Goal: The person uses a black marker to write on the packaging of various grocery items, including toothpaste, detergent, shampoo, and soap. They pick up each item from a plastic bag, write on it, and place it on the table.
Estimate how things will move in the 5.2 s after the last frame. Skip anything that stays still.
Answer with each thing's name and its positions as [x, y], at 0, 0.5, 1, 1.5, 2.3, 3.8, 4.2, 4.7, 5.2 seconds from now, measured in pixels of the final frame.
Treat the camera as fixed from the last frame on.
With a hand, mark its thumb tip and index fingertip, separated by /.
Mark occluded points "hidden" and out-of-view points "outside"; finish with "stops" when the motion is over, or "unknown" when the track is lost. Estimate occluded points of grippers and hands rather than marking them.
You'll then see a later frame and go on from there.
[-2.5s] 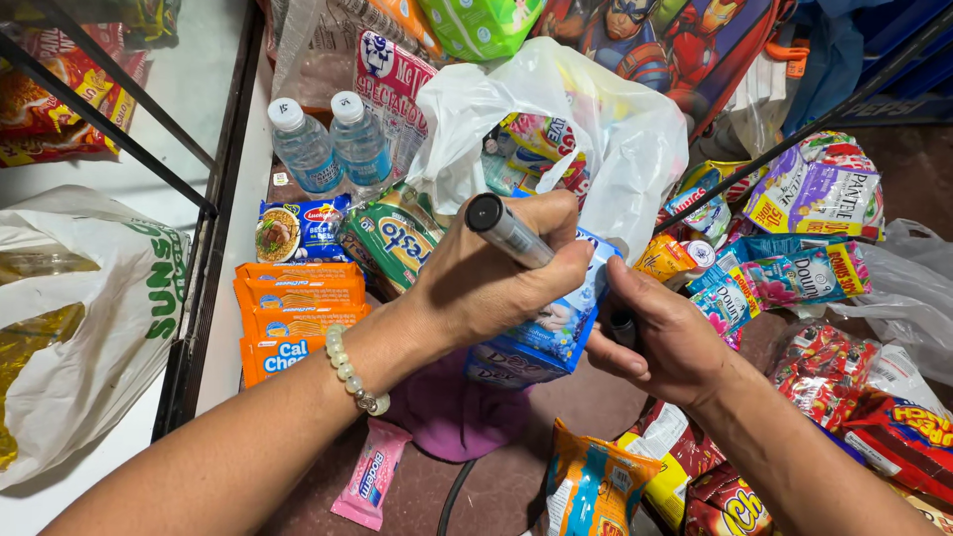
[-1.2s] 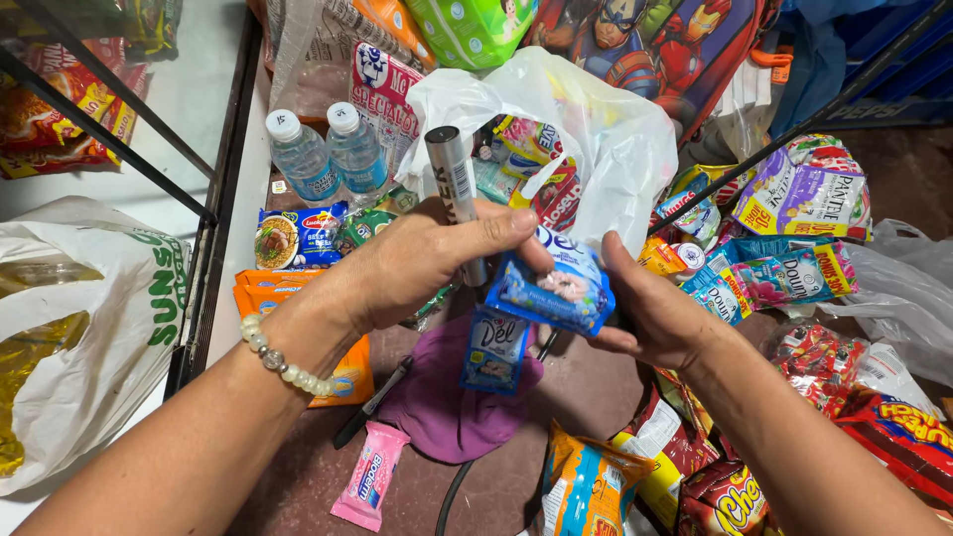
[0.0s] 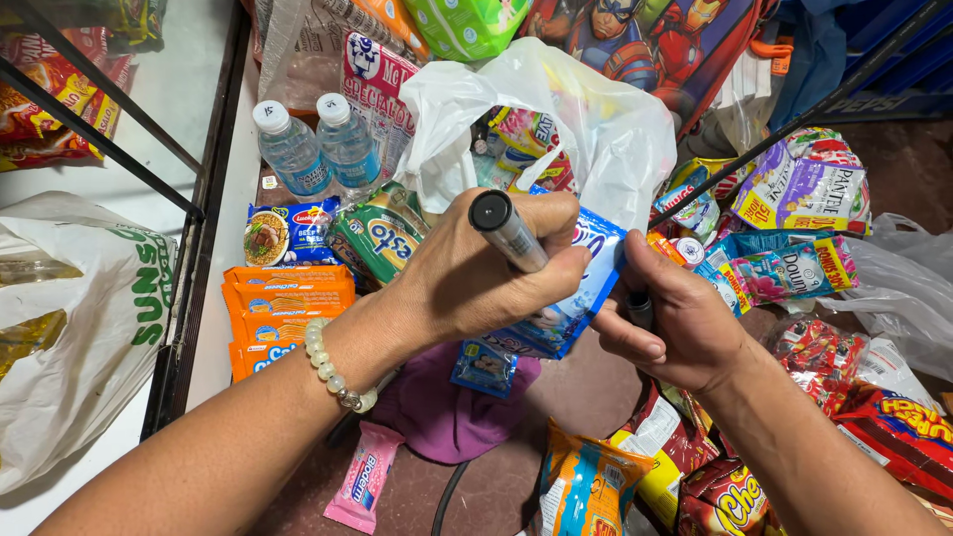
black marker with grey barrel: [511, 234] [412, 132] [457, 191] [437, 168] [504, 245] [480, 198] [504, 239] [512, 223] [455, 221]
strip of blue Del sachets: [563, 295] [547, 286] [549, 276] [541, 295] [549, 320] [561, 272] [562, 282] [566, 277] [511, 330]
black marker cap: [637, 305] [634, 309] [631, 306] [629, 303] [627, 312] [607, 322] [602, 332] [605, 322] hidden
left hand: [581, 258]/[536, 257] [495, 130]/[476, 179] [516, 187]/[551, 244] [523, 160]/[507, 190] [580, 266]/[538, 266] [587, 235]/[551, 246] [578, 237]/[540, 243] [582, 234]/[548, 237] [508, 240]/[481, 258]
right hand: [638, 232]/[598, 284] [643, 236]/[596, 293] [633, 259]/[573, 311] [633, 235]/[588, 288] [630, 239]/[582, 290] [598, 261]/[558, 298] [598, 265]/[552, 299] [602, 257]/[558, 293] [533, 319]/[529, 326]

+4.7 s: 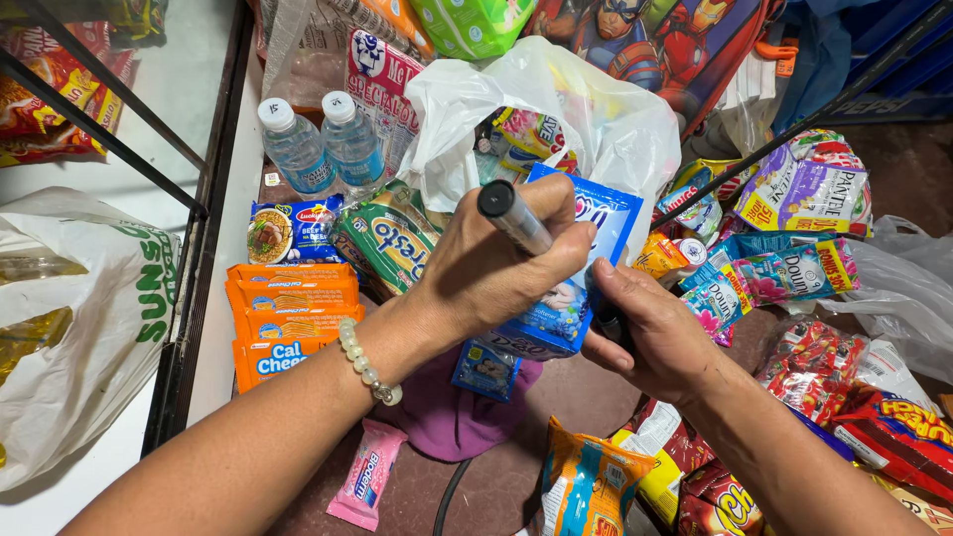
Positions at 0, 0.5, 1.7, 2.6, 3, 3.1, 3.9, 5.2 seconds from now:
black marker with grey barrel: [517, 220] [458, 218] [586, 168] [484, 161] [467, 182] [472, 185] [431, 150] [509, 190]
strip of blue Del sachets: [569, 275] [513, 328] [789, 237] [755, 247] stops
red Closeup toothpaste sachet: [566, 170] [566, 170] [566, 170] [566, 170] [564, 174] [565, 173] [549, 271] [564, 308]
black marker cap: [608, 320] hidden hidden hidden hidden hidden [617, 297] [632, 317]
left hand: [587, 232]/[553, 234] [511, 238]/[483, 256] [664, 186]/[616, 205] [535, 164]/[495, 198] [518, 193]/[491, 217] [518, 198]/[496, 213] [521, 120]/[507, 144] [608, 208]/[565, 223]
right hand: [605, 256]/[561, 291] [534, 318]/[530, 324] [845, 240]/[857, 259] [568, 211]/[571, 190] [568, 177]/[565, 165] [569, 181]/[566, 170] [610, 239]/[598, 279] [628, 255]/[601, 286]

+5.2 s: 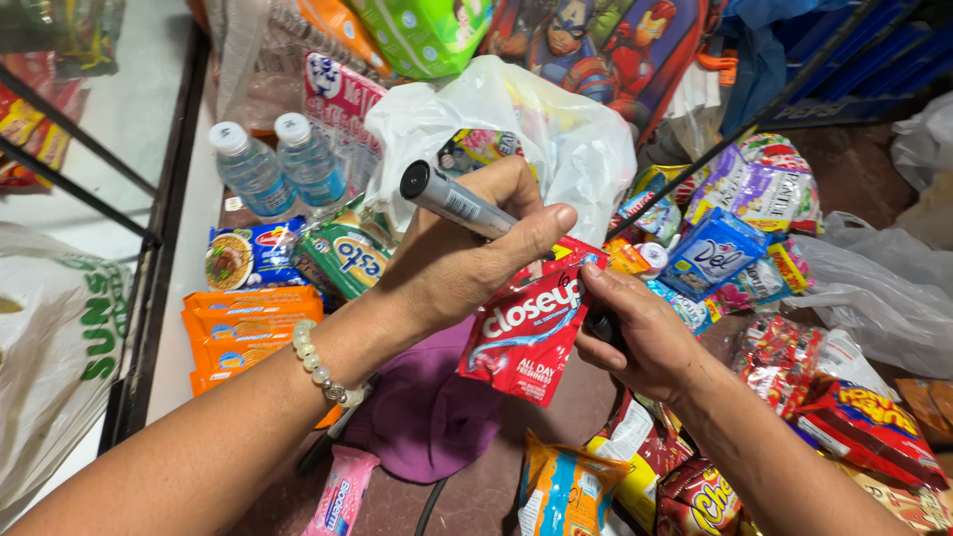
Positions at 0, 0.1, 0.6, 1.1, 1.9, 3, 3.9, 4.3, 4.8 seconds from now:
black marker with grey barrel: [469, 208] [494, 206] [578, 188] [447, 173] [434, 177] [598, 71] [475, 204] [473, 199] [388, 148]
red Closeup toothpaste sachet: [533, 320] [562, 304] [725, 200] [682, 292] stops
strip of yellow Wings detergent sachets: hidden hidden hidden hidden [526, 141] [718, 124] [512, 325] [508, 325] [531, 268]
left hand: [566, 222]/[527, 237] [585, 219]/[544, 230] [650, 201]/[608, 210] [510, 174]/[488, 195] [492, 177]/[468, 198] [650, 118]/[599, 106] [549, 228]/[509, 236] [535, 229]/[496, 233] [460, 164]/[433, 166]
right hand: [594, 264]/[570, 296] [627, 260]/[597, 281] [785, 209]/[755, 222] [718, 184]/[723, 156] [558, 148]/[573, 117] [948, 30]/[757, 49] [576, 275]/[517, 302] [577, 272]/[517, 294] [625, 230]/[558, 241]

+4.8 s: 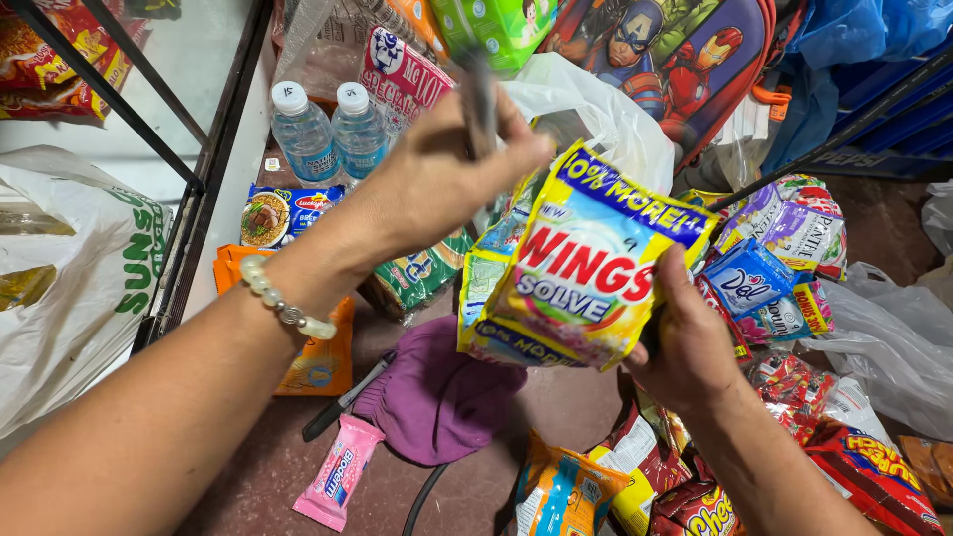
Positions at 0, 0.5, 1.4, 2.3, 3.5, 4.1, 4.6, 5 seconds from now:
black marker with grey barrel: [478, 127] [564, 165] [556, 189] [512, 143] [510, 127] [572, 226] [568, 221] [501, 157]
strip of yellow Wings detergent sachets: [581, 268] [577, 258] [532, 336] [537, 315] [556, 299] [563, 331] [563, 329] [590, 264]
left hand: [548, 153]/[513, 152] [593, 217]/[553, 232] [641, 244]/[574, 256] [597, 175]/[543, 211] [556, 148]/[519, 193] [628, 282]/[586, 264] [623, 269]/[580, 264] [541, 212]/[532, 179]
right hand: [681, 247]/[608, 247] [599, 314]/[583, 305] [637, 278]/[582, 331] [649, 273]/[582, 319] [640, 305]/[600, 300] [647, 276]/[602, 312] [648, 275]/[604, 318] [718, 238]/[647, 283]

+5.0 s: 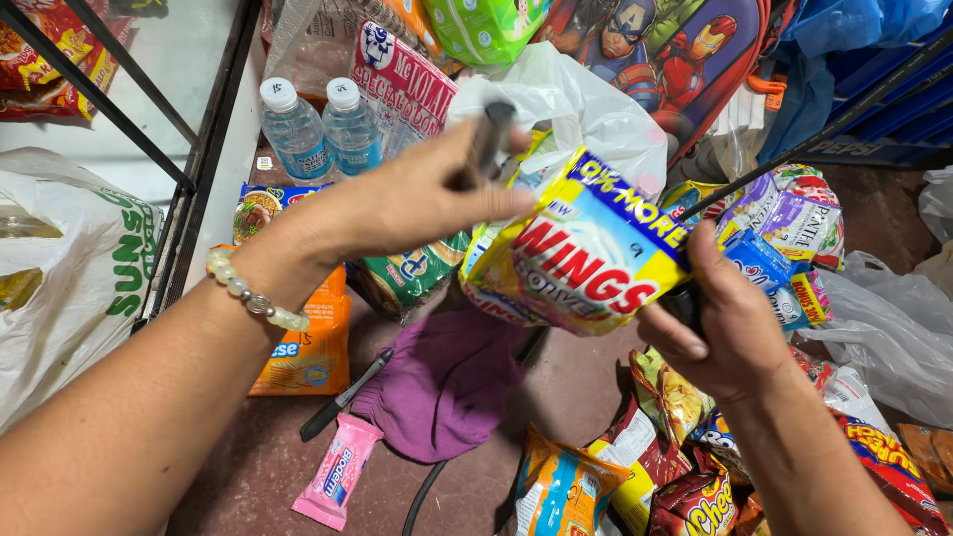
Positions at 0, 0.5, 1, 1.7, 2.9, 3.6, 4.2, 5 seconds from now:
black marker with grey barrel: [487, 146] [579, 155] [527, 119] [573, 226] [589, 180] [461, 98] [571, 215] [522, 228]
strip of yellow Wings detergent sachets: [581, 253] [668, 223] [566, 292] [553, 341] [643, 270] [550, 319] [551, 350] [597, 278]
left hand: [529, 201]/[520, 168] [621, 216]/[585, 224] [576, 139]/[525, 181] [635, 270]/[581, 252] [623, 239]/[572, 252] [562, 101]/[517, 152] [625, 269]/[574, 250] [544, 275]/[542, 261]
right hand: [709, 223]/[639, 271] [893, 249]/[681, 246] [638, 290]/[598, 285] [656, 269]/[594, 294] [826, 281]/[649, 260] [663, 271]/[598, 306] [654, 271]/[592, 299] [728, 215]/[643, 260]

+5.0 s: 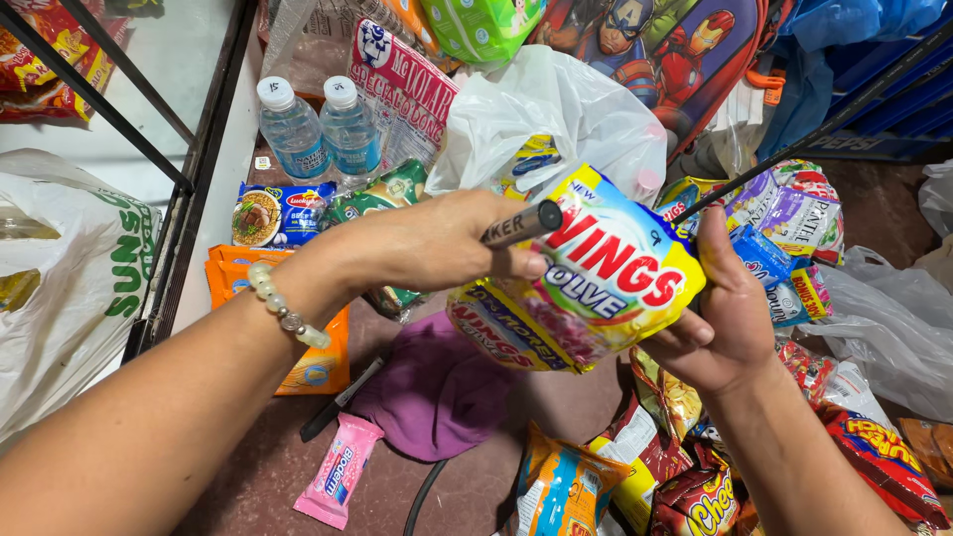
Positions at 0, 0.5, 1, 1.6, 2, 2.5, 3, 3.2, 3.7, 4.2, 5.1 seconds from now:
black marker with grey barrel: [520, 226] [524, 139] [491, 142] [540, 228] [507, 172] [480, 188] [492, 217] [487, 215] [499, 221] [493, 216] [629, 239]
strip of yellow Wings detergent sachets: [596, 275] [570, 255] [527, 313] [535, 339] [530, 325] [533, 313] [535, 310] [531, 304] [529, 302] [564, 303] [856, 147]
left hand: [543, 273]/[540, 259] [560, 185]/[525, 211] [563, 155]/[503, 167] [599, 264]/[554, 253] [594, 205]/[555, 230] [549, 214]/[519, 233] [552, 242]/[521, 259] [547, 243]/[520, 257] [556, 245]/[526, 262] [548, 232]/[523, 252] [691, 266]/[650, 277]
right hand: [726, 210]/[642, 257] [611, 358]/[555, 332] [602, 285]/[567, 302] [624, 266]/[570, 303] [615, 269]/[574, 316] [555, 325]/[559, 335] [544, 308]/[548, 320] [536, 303]/[540, 316] [521, 297]/[524, 312] [580, 303]/[578, 300] [894, 176]/[856, 185]

